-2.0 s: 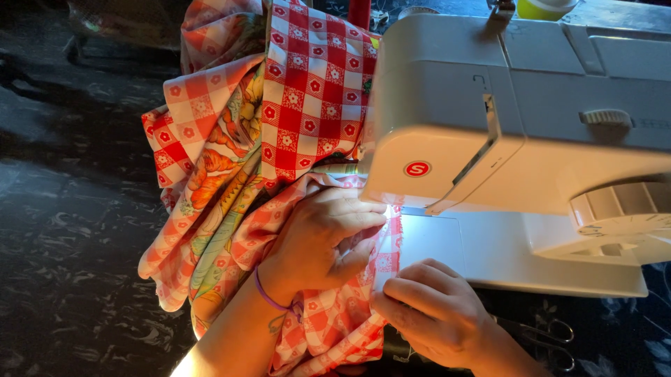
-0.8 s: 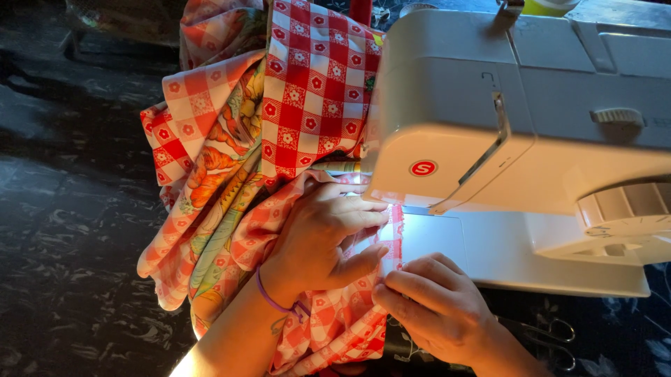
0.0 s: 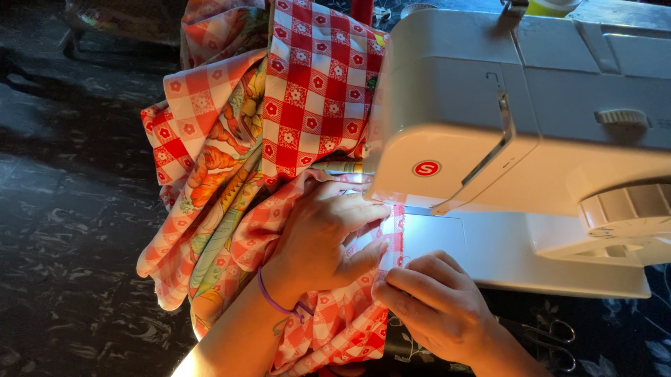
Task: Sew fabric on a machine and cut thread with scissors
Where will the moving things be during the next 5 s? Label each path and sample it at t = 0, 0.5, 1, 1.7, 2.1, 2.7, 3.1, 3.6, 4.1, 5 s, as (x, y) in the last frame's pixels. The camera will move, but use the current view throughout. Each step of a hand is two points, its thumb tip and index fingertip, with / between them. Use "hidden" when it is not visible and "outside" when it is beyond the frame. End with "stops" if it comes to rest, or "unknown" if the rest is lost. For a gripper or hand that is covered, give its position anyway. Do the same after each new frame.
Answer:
left hand: (384, 242)/(388, 218) (384, 250)/(395, 233) (387, 248)/(390, 232) (388, 244)/(391, 229) (388, 240)/(380, 238) (385, 244)/(393, 216) (388, 245)/(393, 213) (387, 243)/(392, 213) (343, 312)/(329, 312) (360, 310)/(340, 293)
right hand: (391, 300)/(382, 288) (394, 297)/(381, 284) (391, 288)/(383, 280) (391, 283)/(381, 276) (392, 279)/(381, 272) (394, 278)/(381, 270) (396, 277)/(384, 269) (394, 273)/(386, 264) (386, 252)/(375, 250) (387, 292)/(389, 290)

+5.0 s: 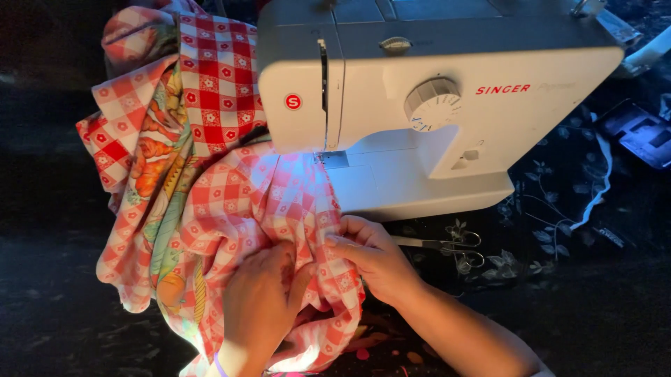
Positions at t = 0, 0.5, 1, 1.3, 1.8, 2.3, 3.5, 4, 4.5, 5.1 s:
red checkered floral fabric: (215, 183) (215, 179) (222, 177) (227, 172) (237, 171) (246, 167) (231, 180) stops
left hand: (311, 265)/(294, 259) (253, 244)/(240, 274) (316, 231)/(335, 224) (329, 192)/(326, 197) (338, 204)/(347, 197) (344, 181)/(317, 200) (341, 188)/(328, 201) (342, 188)/(310, 206) (340, 190)/(311, 207) (336, 185)/(304, 189)
right hand: (327, 242)/(330, 242) (331, 237)/(321, 243) (339, 242)/(353, 247) (342, 248)/(347, 256) (372, 236)/(349, 222) (369, 241)/(352, 234) (349, 246)/(338, 236) (347, 244)/(336, 235) stops

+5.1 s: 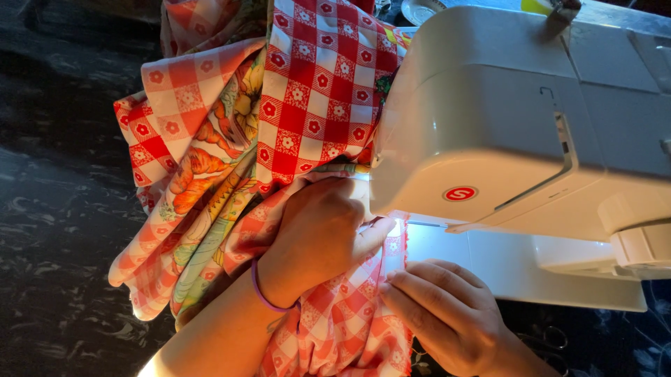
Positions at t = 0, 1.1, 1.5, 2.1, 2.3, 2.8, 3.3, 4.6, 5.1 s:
left hand: (391, 218)/(352, 214) (383, 211)/(353, 212) (378, 211)/(353, 213) (393, 234)/(357, 224) (390, 232)/(358, 211) (393, 226)/(346, 223) (385, 220)/(348, 217) (330, 200)/(344, 213) (347, 196)/(346, 211)

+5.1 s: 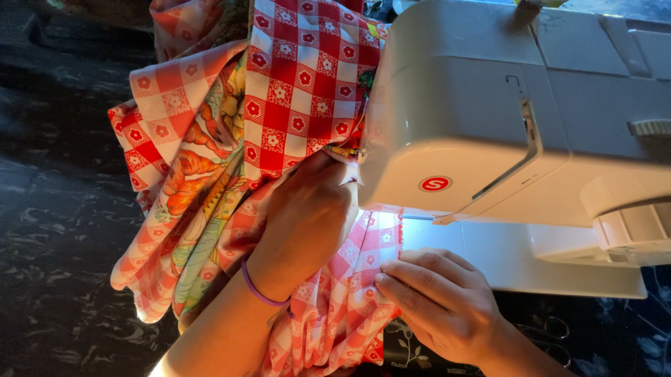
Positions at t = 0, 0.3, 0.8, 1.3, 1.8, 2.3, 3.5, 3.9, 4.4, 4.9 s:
left hand: (335, 193)/(334, 207) (386, 218)/(358, 182) (377, 217)/(358, 185) (373, 208)/(358, 185) (382, 227)/(353, 240) (393, 233)/(360, 247) (383, 233)/(359, 245) (390, 229)/(366, 243) (387, 224)/(371, 238) (387, 222)/(370, 225)
right hand: (385, 298)/(381, 281) (385, 298)/(382, 281) (386, 298)/(382, 281) (389, 300)/(381, 283) (392, 303)/(385, 286) (393, 297)/(386, 280) (397, 293)/(385, 277) (396, 289)/(384, 273) (399, 288)/(386, 273) (402, 281)/(387, 267)

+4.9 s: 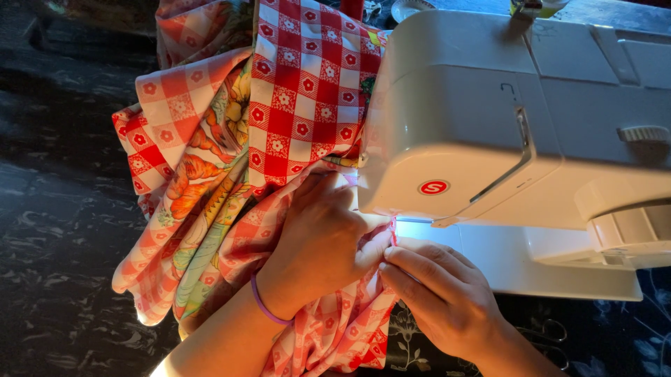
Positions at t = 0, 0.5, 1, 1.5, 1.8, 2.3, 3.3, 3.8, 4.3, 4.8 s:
red checkered floral fabric: (259, 193) (258, 192) (259, 190) (261, 174) (264, 171) (263, 168) (256, 174) (255, 171) (257, 187) (263, 220)
left hand: (387, 225)/(370, 227) (393, 233)/(357, 191) (392, 228)/(361, 174) (357, 184)/(348, 176) (351, 181)/(350, 174) (349, 178)/(340, 181) (355, 189)/(335, 200) (357, 190)/(341, 198) (336, 250)/(342, 245) (329, 304)/(321, 300)
right hand: (402, 282)/(387, 269) (392, 286)/(390, 268) (427, 273)/(407, 262) (439, 165)/(439, 162) (455, 157)/(461, 159) (462, 181)/(468, 182) unknown

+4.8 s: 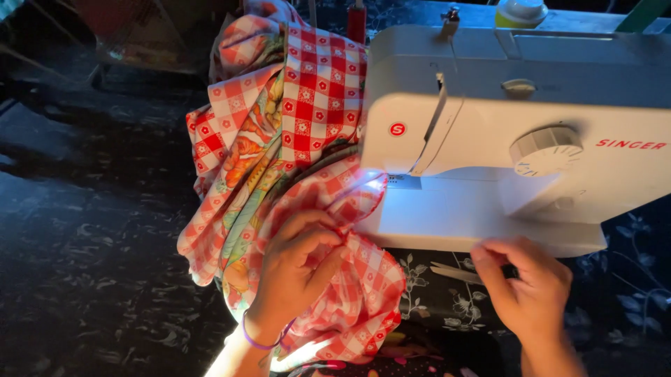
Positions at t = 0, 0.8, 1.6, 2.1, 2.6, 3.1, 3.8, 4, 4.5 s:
metal scissors: (467, 276) (501, 285) (496, 321) (417, 293) (409, 289) (406, 285) (414, 289) (422, 285) (437, 285)
left hand: (343, 246)/(336, 245) (368, 237)/(378, 234) (320, 231)/(346, 211) (346, 248)/(339, 247) (339, 242)/(348, 239) (342, 243)/(348, 241) (348, 245)/(339, 234) (333, 248)/(352, 244) (328, 242)/(353, 226)
right hand: (486, 250)/(489, 247) (554, 332)/(529, 288) outside/(516, 318) (443, 338)/(430, 297) (436, 330)/(426, 293) (432, 323)/(418, 291) (444, 322)/(429, 294) (450, 320)/(439, 289) (452, 332)/(453, 289)

